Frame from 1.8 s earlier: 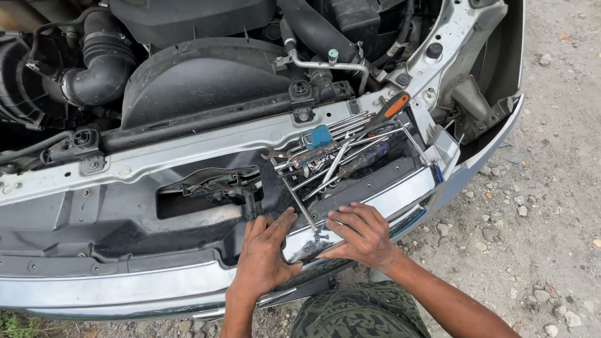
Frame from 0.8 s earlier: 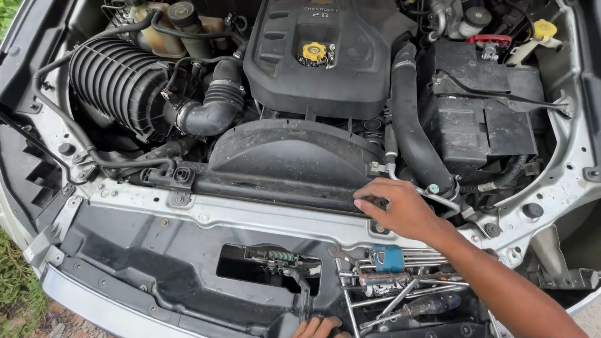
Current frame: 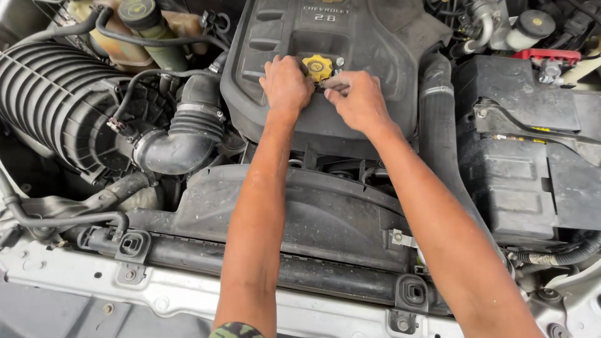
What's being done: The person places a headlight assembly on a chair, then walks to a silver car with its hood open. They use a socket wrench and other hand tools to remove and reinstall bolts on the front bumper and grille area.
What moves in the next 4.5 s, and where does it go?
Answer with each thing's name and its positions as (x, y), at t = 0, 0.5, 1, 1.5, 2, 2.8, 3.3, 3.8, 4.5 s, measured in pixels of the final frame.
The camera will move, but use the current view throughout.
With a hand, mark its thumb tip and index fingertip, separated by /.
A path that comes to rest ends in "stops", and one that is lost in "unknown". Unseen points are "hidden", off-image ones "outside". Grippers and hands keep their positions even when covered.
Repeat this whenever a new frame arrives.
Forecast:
black plastic push clip: hidden hidden hidden hidden hidden (339, 145) outside outside hidden
left hand: (311, 82)/(301, 70) (303, 71)/(298, 72) (286, 68)/(298, 69) (275, 52)/(286, 71) (286, 69)/(287, 64) (329, 141)/(327, 143) outside outside outside
right hand: (328, 94)/(329, 87) (320, 89)/(312, 73) (311, 77)/(315, 71) (331, 49)/(330, 42) (336, 62)/(334, 60) (349, 155)/(343, 132) outside outside outside

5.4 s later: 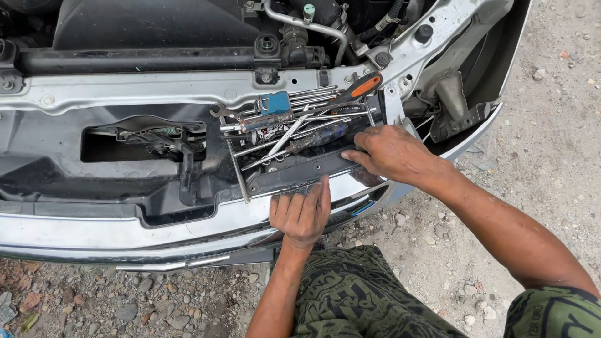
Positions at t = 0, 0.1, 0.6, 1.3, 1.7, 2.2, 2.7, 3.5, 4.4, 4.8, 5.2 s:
left hand: (325, 177)/(318, 184) (325, 177)/(318, 184) (325, 186)/(318, 191) (313, 169)/(306, 172) (331, 154)/(314, 152) (327, 151)/(311, 152) (319, 151)/(304, 155) (358, 151)/(346, 146) (362, 155)/(350, 143) stops
right hand: (345, 155)/(362, 151) (343, 150)/(362, 151) (354, 162)/(357, 150) (357, 160)/(353, 148) (351, 164)/(354, 151) (347, 149)/(368, 143) (354, 160)/(347, 147) (354, 152)/(359, 141) (356, 147)/(359, 137) (357, 150)/(362, 140) (358, 152)/(359, 139)

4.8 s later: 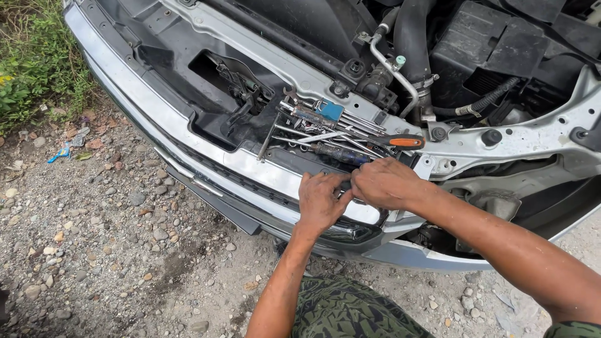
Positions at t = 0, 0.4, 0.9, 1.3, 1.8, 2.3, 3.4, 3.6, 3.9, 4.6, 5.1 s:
black plastic push clip: hidden hidden hidden hidden hidden hidden (311, 215) (306, 220) (300, 216) (321, 182) hidden
left hand: (354, 193)/(351, 178) (352, 192)/(350, 177) (350, 189)/(349, 174) (343, 184)/(342, 173) (312, 175)/(314, 165) (306, 175)/(308, 165) (290, 201)/(316, 195) (287, 209)/(308, 202) (293, 211)/(309, 209) (312, 174)/(306, 163) (310, 169)/(304, 163)
right hand: (356, 189)/(367, 186) (356, 190)/(364, 182) (355, 187)/(374, 191) (351, 179)/(366, 179) (352, 185)/(368, 185) (350, 183)/(368, 185) (318, 224)/(315, 206) (311, 229)/(305, 209) (308, 217)/(312, 207) (323, 185)/(325, 180) (321, 185)/(322, 178)

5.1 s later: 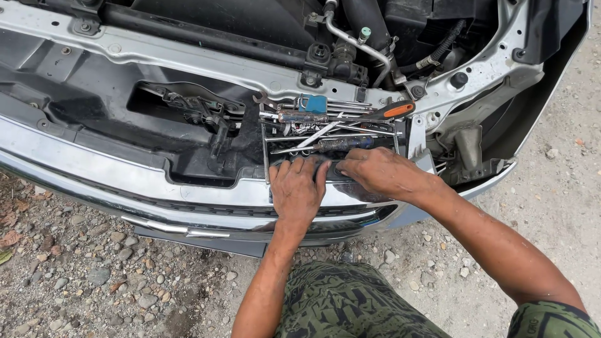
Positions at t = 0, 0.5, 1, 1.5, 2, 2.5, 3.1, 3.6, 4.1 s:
left hand: (327, 164)/(316, 160) (339, 184)/(325, 158) (337, 183)/(323, 157) (335, 183)/(321, 157) (334, 182)/(322, 159) (334, 182)/(321, 161) (331, 182)/(319, 161) (309, 195)/(298, 182) (275, 177)/(263, 172)
right hand: (345, 175)/(341, 168) (336, 166)/(349, 161) (338, 168)/(349, 164) (335, 166)/(352, 165) (335, 167)/(354, 164) (346, 172)/(342, 161) (337, 171)/(347, 164) (341, 167)/(344, 160) (342, 172)/(350, 168)

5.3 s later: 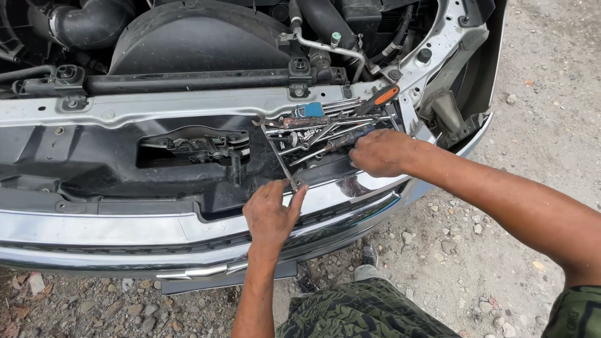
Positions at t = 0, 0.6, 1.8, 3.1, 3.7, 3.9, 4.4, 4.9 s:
black plastic push clip: hidden (304, 218) (317, 206) hidden hidden hidden hidden hidden
left hand: (305, 188)/(287, 185) (274, 205)/(305, 195) (286, 223)/(296, 222) (292, 195)/(277, 190) (300, 193)/(290, 178) (299, 196)/(290, 182) (285, 201)/(283, 212) (277, 197)/(273, 204)
right hand: (356, 165)/(369, 160) (315, 220)/(310, 205) (322, 207)/(311, 203) (304, 187)/(313, 178) (305, 190)/(310, 183) (304, 188)/(313, 181) (303, 192)/(306, 183) (300, 191)/(301, 179)

